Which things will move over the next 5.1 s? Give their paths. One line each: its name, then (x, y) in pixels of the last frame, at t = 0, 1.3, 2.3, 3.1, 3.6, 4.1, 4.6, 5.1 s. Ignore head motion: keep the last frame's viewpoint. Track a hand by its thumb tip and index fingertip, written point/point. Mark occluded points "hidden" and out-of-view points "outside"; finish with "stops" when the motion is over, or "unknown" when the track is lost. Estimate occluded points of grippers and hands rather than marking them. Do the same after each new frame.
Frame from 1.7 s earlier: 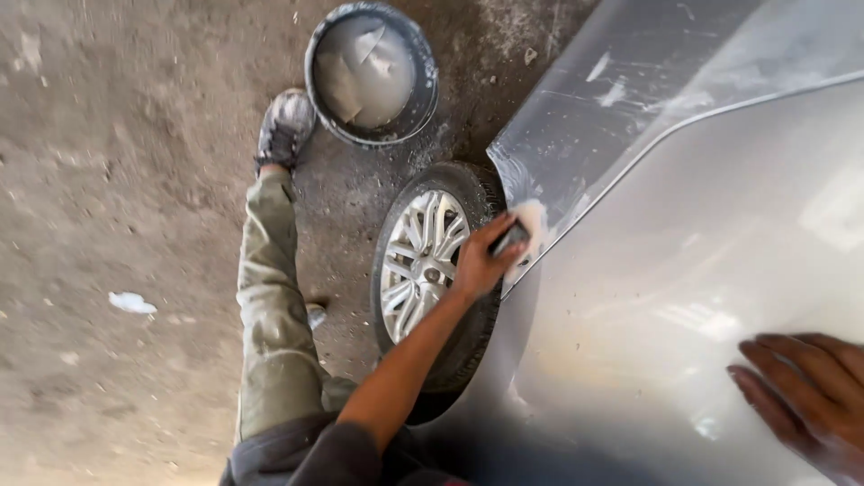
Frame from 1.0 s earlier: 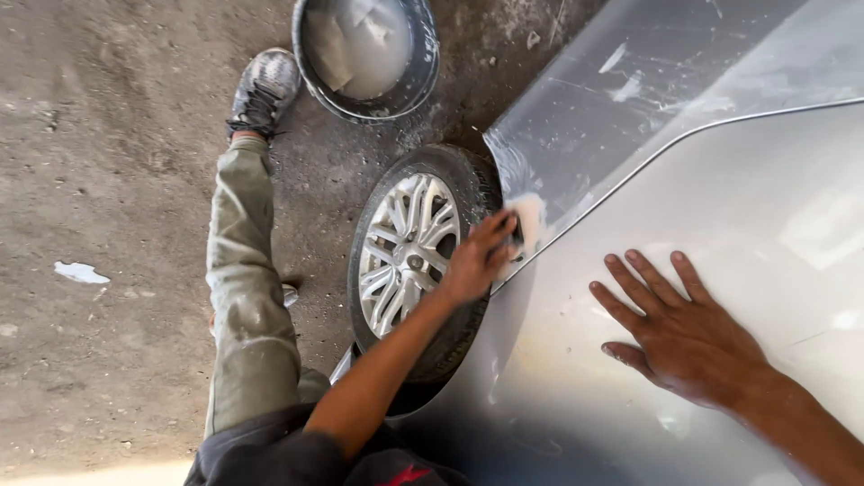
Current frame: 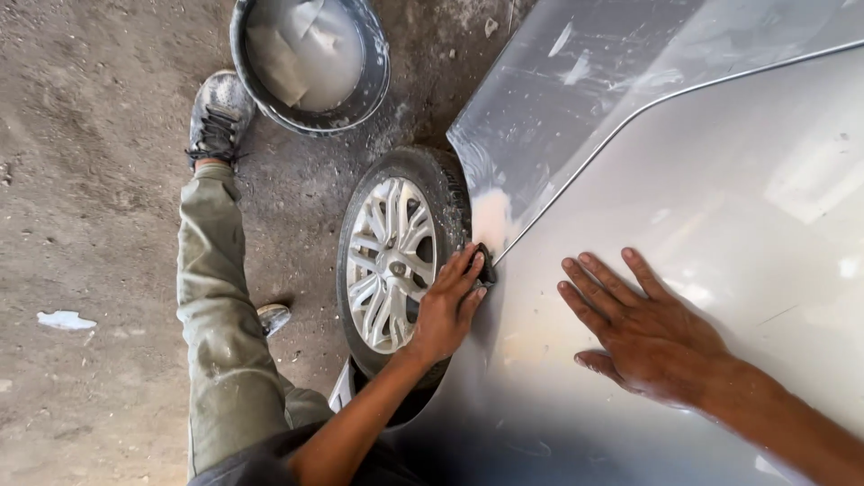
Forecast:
black sanding block wrapped in sandpaper: (482, 266) (471, 245) (474, 243) (475, 194) (482, 260) (479, 179) (476, 237) (482, 194)
left hand: (481, 275)/(480, 240) (469, 245)/(467, 213) (472, 246)/(469, 215) (474, 231)/(474, 200) (485, 257)/(483, 225) (484, 210)/(479, 183) (486, 238)/(481, 206) (497, 224)/(490, 191)
right hand: (575, 358)/(564, 283) (575, 364)/(548, 299) (568, 360)/(543, 293) (566, 353)/(539, 290) (569, 352)/(542, 284) (571, 340)/(543, 273) (581, 331)/(557, 264) (581, 328)/(555, 257)

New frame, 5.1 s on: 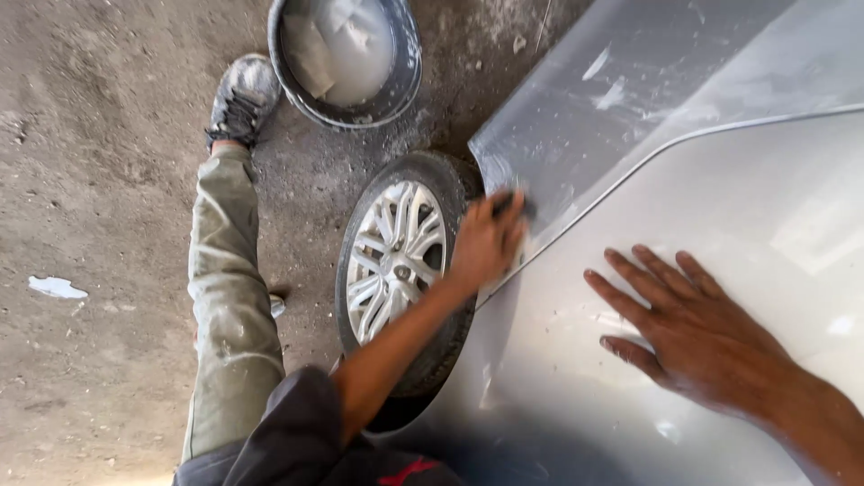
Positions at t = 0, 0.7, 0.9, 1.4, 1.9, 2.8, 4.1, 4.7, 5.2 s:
black sanding block wrapped in sandpaper: (510, 207) (484, 257) (492, 204) (477, 259) (483, 200) (486, 226) (444, 273) (443, 252) (445, 246)
left hand: (522, 238)/(518, 204) (496, 260)/(491, 230) (502, 227)/(494, 210) (495, 253)/(484, 228) (495, 223)/(487, 205) (495, 233)/(491, 209) (448, 253)/(470, 246) (438, 223)/(468, 224) (442, 220)/(471, 221)
right hand: (607, 349)/(586, 276) (594, 363)/(571, 293) (594, 362)/(576, 295) (593, 365)/(569, 293) (594, 358)/(576, 293) (593, 354)/(576, 292) (605, 341)/(587, 277) (609, 328)/(600, 265) (616, 329)/(606, 266)

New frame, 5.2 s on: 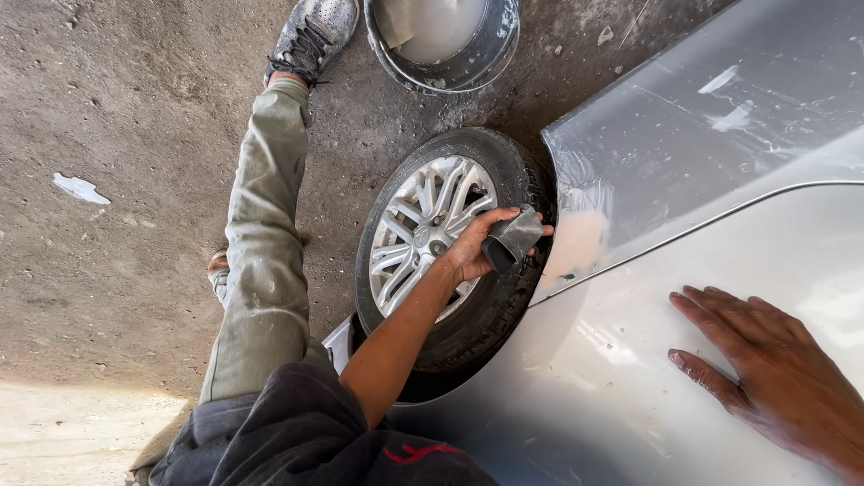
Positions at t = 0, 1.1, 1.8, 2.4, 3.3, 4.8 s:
black sanding block wrapped in sandpaper: (512, 239) (545, 252) (536, 247) (562, 224) (567, 187) (568, 268)
left hand: (517, 212)/(542, 219) (559, 263)/(554, 238) (567, 256)/(551, 235) (581, 237)/(566, 220) (573, 224)/(569, 205) (564, 270)/(571, 236)

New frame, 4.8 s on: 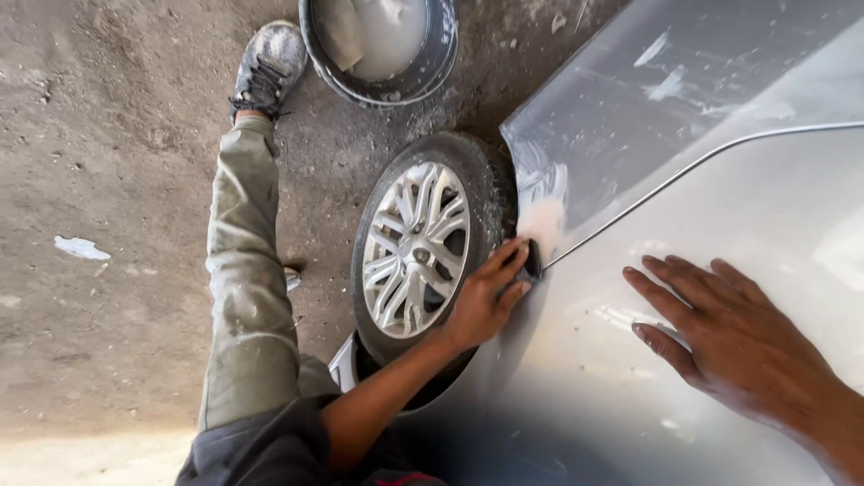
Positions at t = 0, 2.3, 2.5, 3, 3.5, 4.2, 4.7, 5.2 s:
black sanding block wrapped in sandpaper: (528, 262) (519, 264) (530, 198) (514, 265) (534, 203) (550, 194) (511, 260) (524, 209)
left hand: (525, 264)/(526, 229) (521, 281)/(524, 243) (527, 235)/(526, 201) (514, 281)/(516, 244) (531, 227)/(532, 190) (549, 228)/(556, 190) (507, 280)/(504, 245) (523, 230)/(525, 195)
right hand: (642, 334)/(640, 272) (745, 397)/(771, 357) (757, 388)/(770, 337) (757, 385)/(778, 326) (759, 379)/(779, 324) (753, 384)/(773, 324) (748, 383)/(768, 325) (748, 383)/(765, 327)

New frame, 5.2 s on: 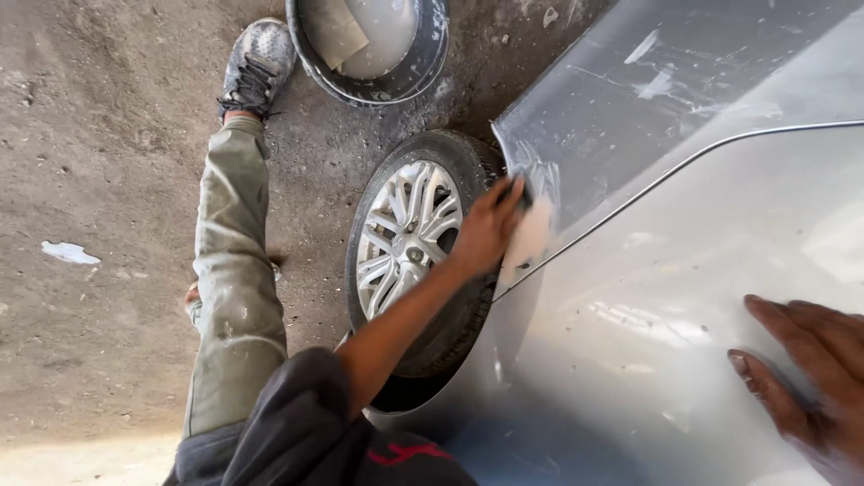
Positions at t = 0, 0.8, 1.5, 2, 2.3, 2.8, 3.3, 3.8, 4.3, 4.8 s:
black sanding block wrapped in sandpaper: (518, 196) (504, 251) (505, 253) (518, 186) (509, 212) (504, 232) (522, 193) (541, 219) (527, 173) (508, 244)
left hand: (519, 217)/(520, 182) (519, 256)/(517, 223) (521, 263)/(515, 230) (539, 197)/(526, 178) (528, 218)/(511, 197) (523, 243)/(510, 217) (542, 207)/(532, 181) (559, 225)/(552, 192) (552, 196)/(546, 170) (523, 249)/(514, 218)
right hand: (741, 360)/(757, 304) (744, 355)/(758, 300) (739, 355)/(755, 302) (736, 360)/(751, 304) (731, 358)/(746, 299) (728, 359)/(744, 303) stops

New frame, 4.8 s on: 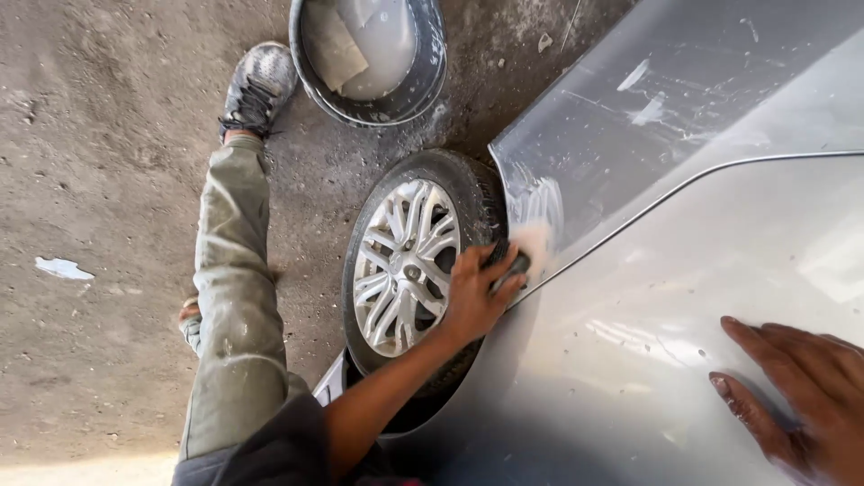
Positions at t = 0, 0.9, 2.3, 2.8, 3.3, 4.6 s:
black sanding block wrapped in sandpaper: (506, 262) (626, 321) (784, 364) (780, 364) stops
left hand: (521, 268)/(512, 237) (648, 351)/(640, 286) (602, 202)/(550, 164) (584, 254)/(539, 206) (573, 270)/(537, 216) (557, 287)/(537, 233)
right hand: (721, 384)/(732, 325) (727, 401)/(740, 325) (752, 371)/(755, 358) (750, 377)/(753, 361) (749, 379)/(748, 366) (748, 376)/(758, 357)

